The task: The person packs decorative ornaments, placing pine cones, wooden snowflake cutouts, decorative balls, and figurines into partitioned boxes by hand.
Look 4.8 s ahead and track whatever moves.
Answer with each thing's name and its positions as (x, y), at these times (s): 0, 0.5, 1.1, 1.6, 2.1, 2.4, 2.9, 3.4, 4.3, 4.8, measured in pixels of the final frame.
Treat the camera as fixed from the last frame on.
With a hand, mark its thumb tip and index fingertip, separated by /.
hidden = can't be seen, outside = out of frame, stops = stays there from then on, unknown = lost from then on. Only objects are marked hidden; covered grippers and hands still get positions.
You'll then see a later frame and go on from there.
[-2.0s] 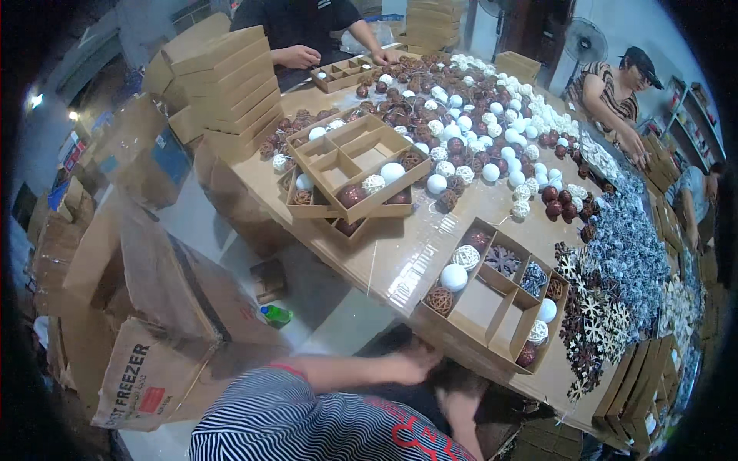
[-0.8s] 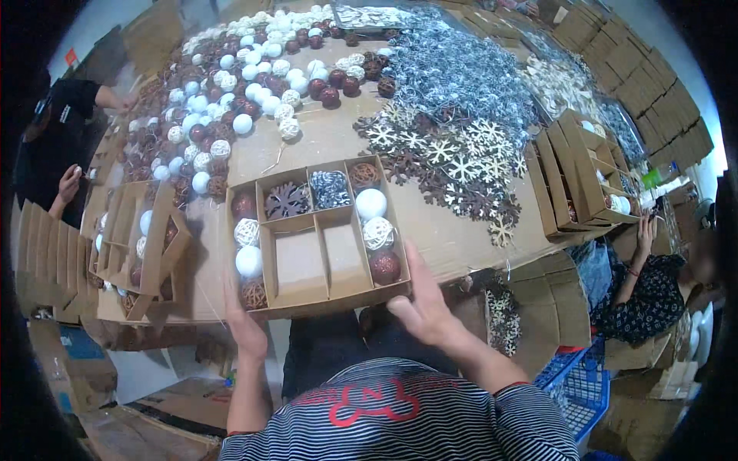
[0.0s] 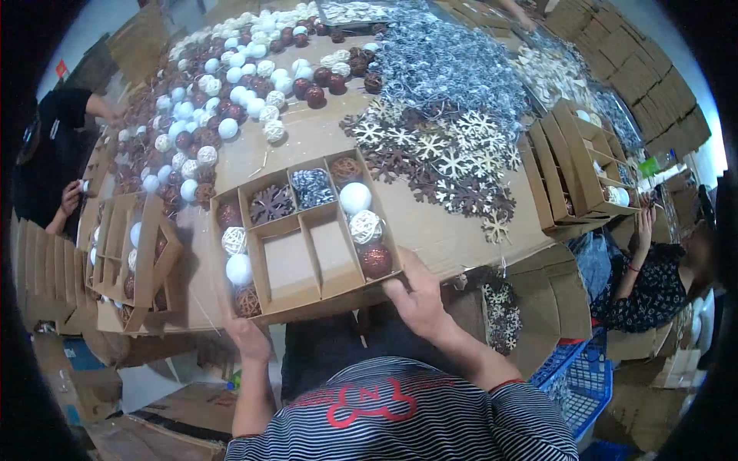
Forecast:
partitioned cardboard tray with balls, snowflakes and pine cones: (302, 235) (290, 236) (280, 234) (280, 231) (280, 232) (275, 232) (255, 231) (262, 231) (273, 229) (273, 231)
partitioned cardboard tray with only balls: (306, 247) (294, 250) (284, 248) (283, 246) (283, 247) (277, 247) (260, 246) (266, 246) (276, 243) (278, 245)
wooden angel figurine with tan skirt: hidden hidden hidden hidden hidden hidden hidden (473, 132) (497, 111) (509, 136)
wooden angel figurine with white wings: hidden hidden hidden (476, 175) (484, 188) (489, 195) (495, 199) (501, 204) stops
cream wooden snowflake cutout: (495, 227) (495, 227) (462, 222) (433, 209) (436, 222) stops
left hand: (234, 320)/(227, 282) (223, 314)/(222, 297) (219, 309)/(209, 286) (224, 301)/(213, 290) (212, 310)/(218, 299) (209, 313)/(200, 285) (190, 299)/(196, 279) (195, 303)/(205, 281) (211, 309)/(219, 292) (213, 308)/(214, 297)
right hand: (389, 279)/(392, 246) (499, 228)/(505, 209) (463, 202)/(486, 174) (440, 215)/(449, 177) (470, 175)/(478, 167) (494, 195)/(496, 192) (454, 168)/(463, 169) (482, 141)/(480, 134) (511, 120)/(515, 118) (510, 153)/(508, 146)

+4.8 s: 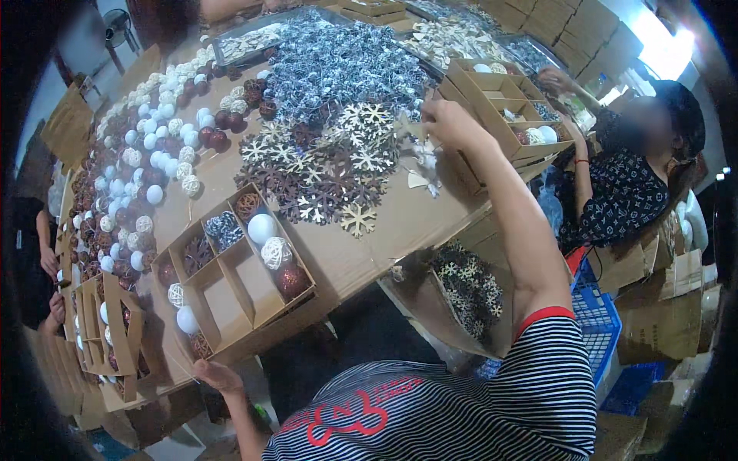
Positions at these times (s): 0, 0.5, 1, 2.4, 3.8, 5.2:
partitioned cardboard tray with balls, snowflakes and pine cones: (231, 272) (231, 269) (242, 285) stops
wooden angel figurine with tan skirt: (424, 113) (415, 130) (368, 305) (374, 311) (355, 324) (414, 310)
wooden angel figurine with white wings: (426, 156) (426, 156) (426, 156) (420, 158) (446, 192) (443, 277)
wooden angel figurine with white wings: (423, 182) (423, 182) (423, 182) (415, 163) (424, 174) (424, 174)
left hand: (200, 361)/(197, 350) (189, 362)/(179, 336) (314, 400)/(306, 360) (368, 312)/(376, 303) (352, 321)/(360, 319) (415, 297)/(419, 295)
right hand: (430, 129)/(427, 122) (434, 130)/(435, 135) (394, 283)/(382, 277) (426, 155)/(428, 137) (439, 200)/(437, 187) (444, 289)/(429, 279)

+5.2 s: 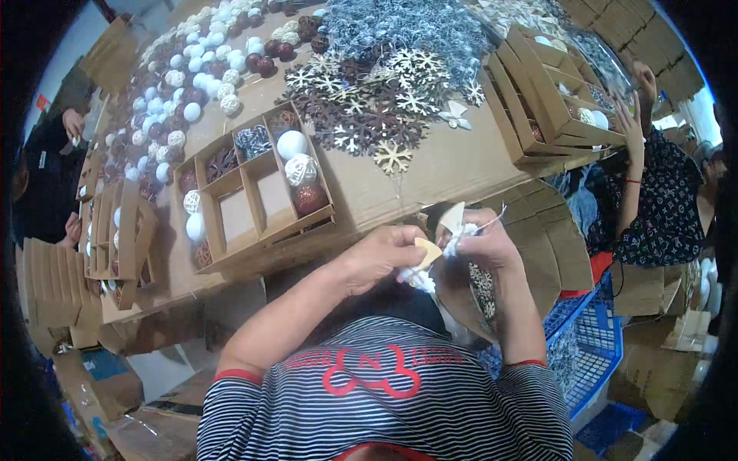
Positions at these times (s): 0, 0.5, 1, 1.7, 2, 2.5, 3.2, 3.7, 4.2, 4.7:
wooden angel figurine with tan skirt: (422, 263) (414, 253) (402, 224) (391, 214) (398, 232) (418, 264) (398, 215) (376, 204) (342, 213) (341, 139)
wooden angel figurine with white wings: (457, 228) (449, 222) (419, 239) (409, 233) (409, 253) (418, 281) (405, 234) (377, 236) (343, 239) (355, 164)
left hand: (426, 249)/(431, 249) (414, 253)/(418, 242) (401, 220)/(403, 212) (390, 210)/(391, 197) (399, 228)/(398, 215) (420, 261)/(420, 257) (397, 214)/(396, 202) (366, 212)/(366, 190) (316, 220)/(304, 184) (281, 230)/(250, 204)
right hand: (458, 249)/(445, 236) (449, 240)/(440, 230) (411, 257)/(405, 252) (433, 238)/(428, 233) (427, 240)/(427, 245) (425, 253)/(425, 250) (427, 215)/(422, 205) (381, 219)/(377, 200) (348, 210)/(341, 198) (343, 138)/(355, 143)

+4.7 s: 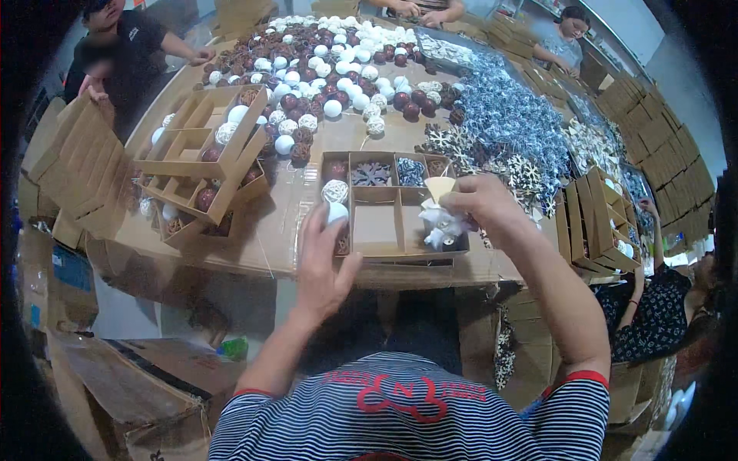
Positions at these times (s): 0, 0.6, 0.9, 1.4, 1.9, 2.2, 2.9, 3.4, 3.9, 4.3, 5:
wooden angel figurine with tan skirt: (441, 202) (436, 218) (438, 219) (433, 218) (427, 217) (420, 224) (408, 221) (407, 226) (406, 227) (405, 224) (408, 230)
wooden angel figurine with white wings: (443, 226) (440, 232) (443, 233) (437, 232) (431, 231) (427, 233) (416, 238) (408, 242) stops
left hand: (360, 254)/(339, 219) (378, 264)/(363, 234) (380, 267)/(367, 238) (377, 266)/(365, 235) (369, 266)/(358, 236) (362, 271)/(350, 241) (357, 282)/(355, 255) (368, 277)/(373, 268) (362, 278)/(370, 268) (361, 276)/(369, 266) unknown
right hand: (444, 202)/(448, 210) (432, 216)/(444, 208) (434, 222)/(444, 218) (431, 218)/(437, 208) (448, 218)/(447, 214) (440, 243)/(443, 243) (424, 242)/(415, 229) (427, 246)/(422, 236) (434, 263)/(434, 258) (434, 252)/(439, 250) (441, 262)/(433, 255)

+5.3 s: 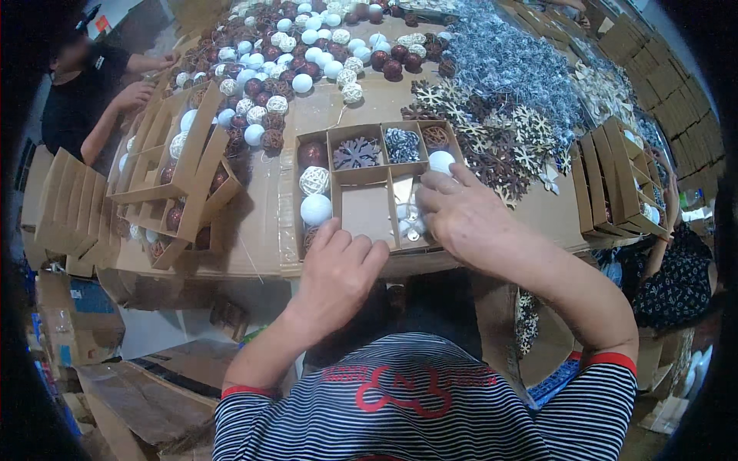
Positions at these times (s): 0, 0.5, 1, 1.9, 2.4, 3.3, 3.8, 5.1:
partitioned cardboard tray with balls, snowflakes and pine cones: (381, 188) (381, 188) (381, 188) (381, 188) (381, 188) (410, 190) (583, 129) (651, 169)
partitioned cardboard tray with only balls: hidden hidden hidden hidden hidden (364, 206) (347, 208) (367, 200)
wooden angel figurine with tan skirt: (406, 204) (403, 206) (407, 203) (407, 203) (407, 203) (415, 202) (578, 154) hidden
wooden angel figurine with white wings: (409, 221) (407, 223) (415, 218) (415, 218) (415, 218) (420, 215) (581, 164) hidden
left hand: (370, 263)/(377, 250) (360, 265)/(375, 251) (363, 262)/(372, 246) (362, 255)/(372, 246) (294, 246)/(290, 228) (259, 263)/(264, 232) (268, 253)/(269, 229) (307, 250)/(293, 225)
right hand: (442, 232)/(445, 227) (440, 234)/(432, 223) (476, 242)/(459, 227) (456, 282)/(445, 266) (438, 267)/(420, 241) (385, 263)/(386, 254) (532, 184)/(534, 176) (443, 226)/(446, 207)

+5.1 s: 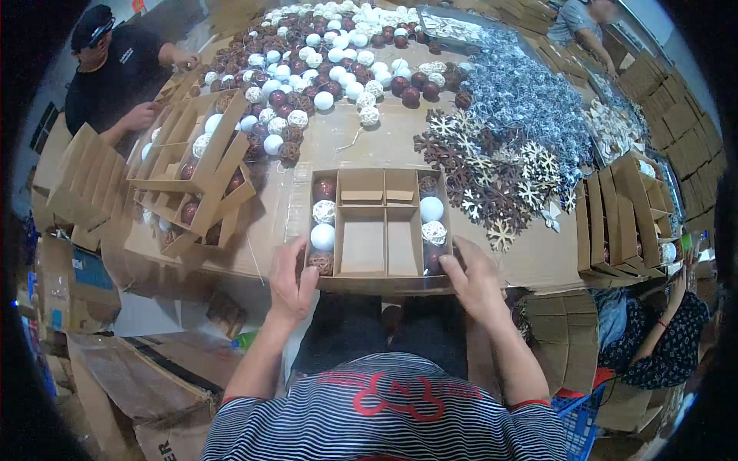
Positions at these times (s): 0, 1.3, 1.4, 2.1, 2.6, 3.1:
partitioned cardboard tray with only balls: (378, 225) (384, 231) (383, 231) (397, 238) stops
left hand: (314, 265)/(304, 239) (309, 274)/(304, 249) (309, 274)/(303, 248) (299, 429)/(264, 393) unknown
right hand: (448, 258)/(454, 239) (503, 208)/(502, 188) (510, 190)/(510, 179) (515, 212)/(516, 196) (528, 242)/(530, 226) (536, 253)/(539, 242)

